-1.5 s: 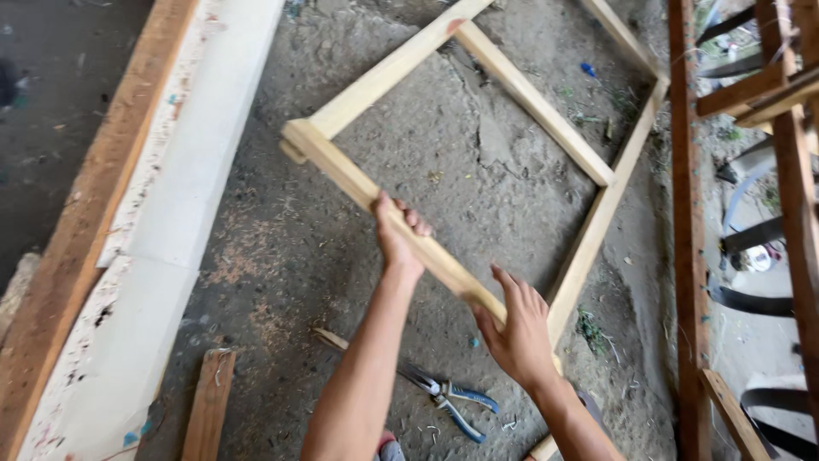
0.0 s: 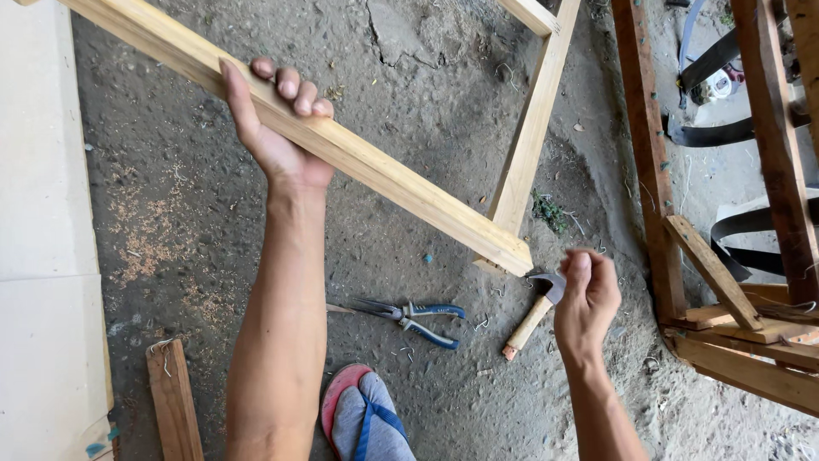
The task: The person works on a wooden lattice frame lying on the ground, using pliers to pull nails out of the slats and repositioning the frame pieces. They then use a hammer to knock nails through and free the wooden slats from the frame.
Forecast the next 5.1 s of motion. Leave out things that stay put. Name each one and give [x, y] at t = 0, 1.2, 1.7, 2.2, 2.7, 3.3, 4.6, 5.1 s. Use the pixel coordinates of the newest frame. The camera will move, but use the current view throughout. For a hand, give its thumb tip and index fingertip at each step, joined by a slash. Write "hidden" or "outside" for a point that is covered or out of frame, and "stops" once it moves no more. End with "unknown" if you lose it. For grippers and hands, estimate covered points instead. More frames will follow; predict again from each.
loose pale wooden slat: [288, 118] [278, 162] [282, 157] [281, 156] [278, 155] [273, 150] [269, 147] [245, 147]
pale wooden lattice frame: [537, 102] [489, 156] [491, 160] [490, 163] [491, 163] [490, 161] [481, 147] [466, 134]
blue-handled needle-nose pliers: [407, 316] [426, 323] [497, 322] [513, 306] [508, 301] [508, 298] [471, 327] [420, 319]
left hand: [230, 70]/[268, 80] [260, 146]/[296, 138] [289, 145]/[318, 167] [289, 144]/[317, 165] [290, 147]/[318, 166] [292, 140]/[318, 161] [258, 130]/[290, 150] [273, 133]/[281, 147]
right hand: [578, 258]/[567, 257] [443, 349]/[448, 322] [503, 347]/[504, 313] [536, 328]/[528, 287] [516, 318]/[519, 293] [515, 330]/[504, 322] [488, 327]/[481, 362] [407, 338]/[412, 351]

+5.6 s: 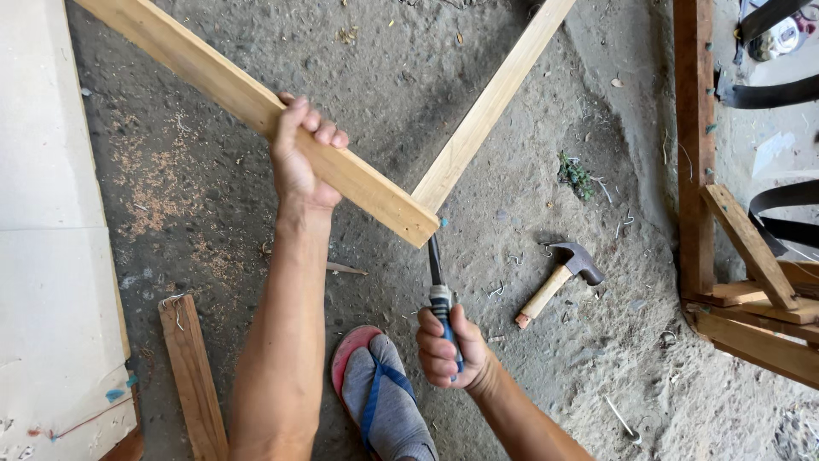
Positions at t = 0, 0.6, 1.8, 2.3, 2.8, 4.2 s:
loose pale wooden slat: [250, 102] [241, 111] [238, 130] [238, 123] [238, 127] [231, 121]
pale wooden lattice frame: [494, 100] [488, 116] [471, 134] [475, 133] [475, 131] [460, 126]
blue-handled needle-nose pliers: [440, 297] [458, 281] [451, 259] [562, 248] [488, 278] [433, 282]
left hand: [301, 100]/[296, 99] [289, 122]/[285, 118] [309, 159]/[288, 147] [338, 160]/[290, 151] [334, 173]/[301, 151] [309, 155]/[278, 134]
right hand: [461, 304]/[440, 331] [460, 304]/[473, 285] [445, 288]/[427, 279] [558, 274]/[566, 260] [487, 305]/[497, 315] [423, 307]/[440, 279]

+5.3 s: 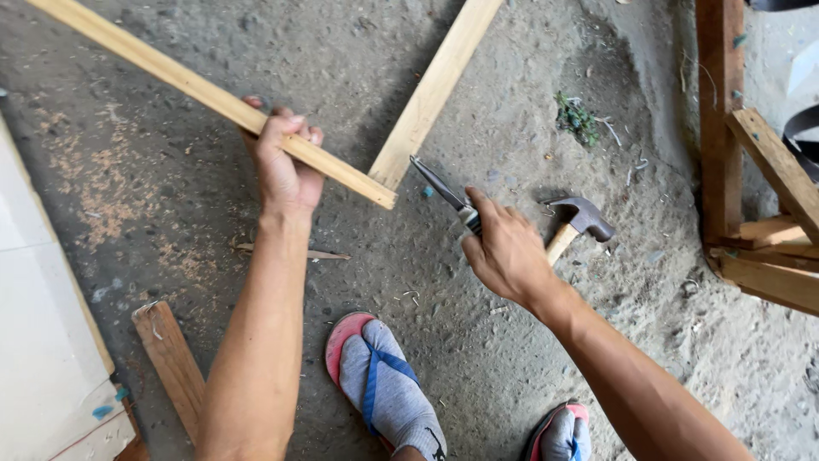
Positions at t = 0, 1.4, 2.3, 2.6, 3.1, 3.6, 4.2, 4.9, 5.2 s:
loose pale wooden slat: [205, 92] [192, 86] [189, 81] [188, 81] [184, 75] [195, 86] [190, 82] [194, 75] [200, 79]
pale wooden lattice frame: [438, 87] [439, 76] [443, 70] [444, 71] [449, 65] [444, 70] stops
blue-handled needle-nose pliers: [466, 213] [446, 217] [442, 227] [467, 207] [456, 205] [444, 232] [432, 222] [445, 209] [441, 218]
left hand: [296, 122]/[259, 101] [295, 122]/[258, 100] [296, 121]/[258, 102] [296, 119]/[260, 98] [298, 117]/[261, 97] [294, 121]/[258, 100] [293, 119]/[258, 99] [295, 105]/[255, 83] [307, 112]/[264, 93]
right hand: [469, 239]/[472, 180] [449, 239]/[459, 235] [446, 249]/[453, 254] [462, 222]/[460, 225] [460, 223]/[449, 219] [452, 255]/[456, 256] [441, 248]/[457, 212] [473, 229]/[472, 175] [451, 236]/[457, 207]

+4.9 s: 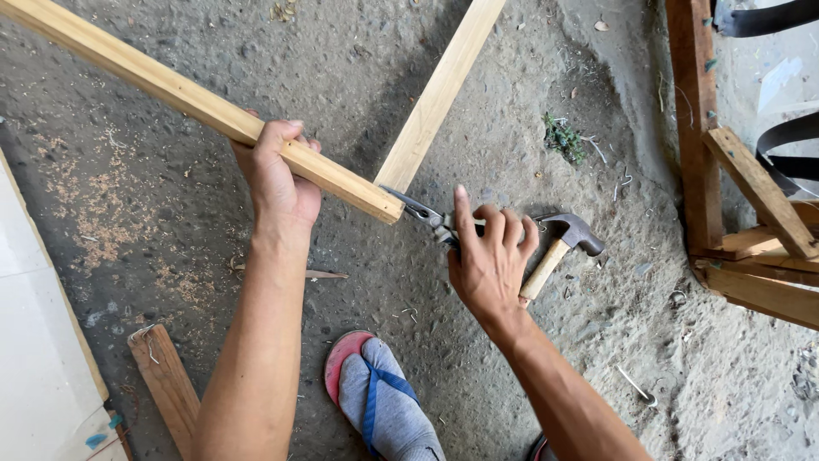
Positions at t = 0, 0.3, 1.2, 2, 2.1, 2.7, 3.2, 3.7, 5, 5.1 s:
loose pale wooden slat: [195, 102] [201, 105] [195, 108] [204, 107] [201, 108] [193, 109] [188, 111] [191, 111] [207, 115] [208, 114]
blue-handled needle-nose pliers: [439, 227] [435, 235] [432, 244] [451, 221] [443, 224] [455, 230] [441, 225] [421, 225] [426, 212] [425, 215]
left hand: [294, 129]/[254, 108] [305, 136]/[262, 117] [298, 145]/[262, 125] [317, 142]/[260, 137] [318, 146]/[268, 124] [314, 153]/[270, 127] [312, 158]/[270, 128] [312, 156]/[269, 130] [308, 150]/[264, 129] [308, 148]/[262, 125]
right hand: [466, 246]/[465, 195] [445, 253]/[450, 224] [430, 262]/[436, 276] [458, 239]/[476, 239] [452, 247]/[471, 244] [468, 245]/[479, 242] [461, 240]/[463, 242] [423, 249]/[432, 245] [456, 226]/[449, 189] [449, 219]/[447, 200]

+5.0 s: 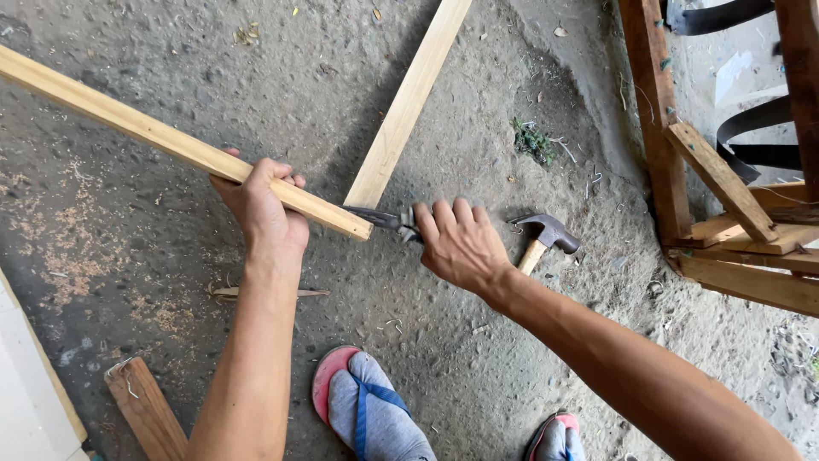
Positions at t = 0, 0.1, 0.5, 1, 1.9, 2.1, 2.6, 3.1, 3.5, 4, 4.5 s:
loose pale wooden slat: [173, 141] [173, 140] [169, 135] [159, 142] [148, 136] [152, 117] [121, 110] [110, 121] [175, 140] [213, 167] [224, 158]
pale wooden lattice frame: [409, 100] [405, 104] [398, 108] [370, 96] [342, 58] outside outside outside stops
blue-handled needle-nose pliers: [403, 223] [402, 225] [406, 234] [392, 250] [429, 216] [455, 199] [460, 207] [468, 216] [494, 202] [541, 179] [530, 179]
left hand: [279, 169]/[233, 151] [279, 167]/[231, 148] [280, 161]/[235, 135] [271, 171]/[228, 141] [280, 171]/[236, 146] [285, 145]/[244, 136] [236, 139]/[246, 149] [228, 147]/[232, 158] [343, 179]/[336, 187] [255, 206]/[205, 196] [300, 176]/[305, 165]
right hand: [434, 234]/[423, 198] [426, 228]/[423, 209] [425, 270]/[402, 262] [417, 275]/[370, 277] [423, 240]/[410, 227] [447, 225]/[440, 204] [460, 226]/[450, 221] [466, 234]/[448, 223] [483, 214]/[474, 213] [517, 199]/[514, 185] [514, 204]/[515, 189]

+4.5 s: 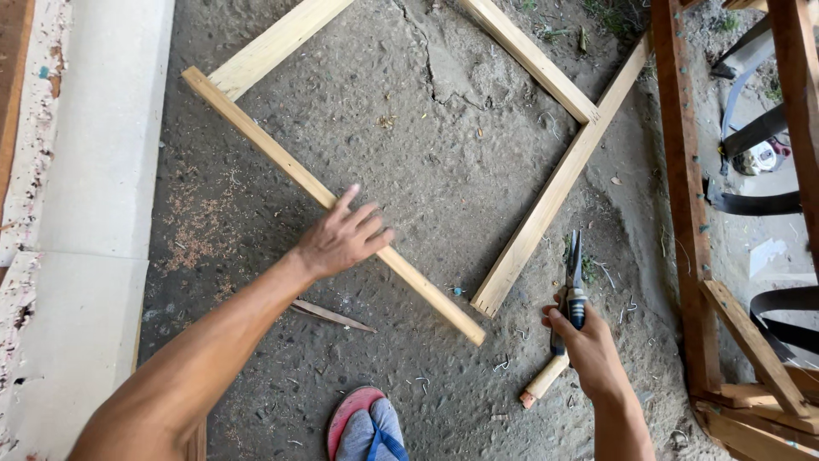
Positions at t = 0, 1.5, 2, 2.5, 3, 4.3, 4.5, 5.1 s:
loose pale wooden slat: [333, 205] hidden hidden hidden [328, 61] [433, 254] [440, 259] [433, 231]
pale wooden lattice frame: [531, 58] [532, 71] [511, 73] [503, 78] [520, 85] [490, 74] stops
blue-handled needle-nose pliers: [572, 295] [522, 342] stops
right hand: [555, 312]/[556, 300] [489, 322]/[482, 334] [524, 328]/[521, 334] [525, 332]/[552, 326] [531, 338]/[551, 326] [518, 332]/[516, 315] [521, 340]/[504, 326] [446, 363]/[448, 345]

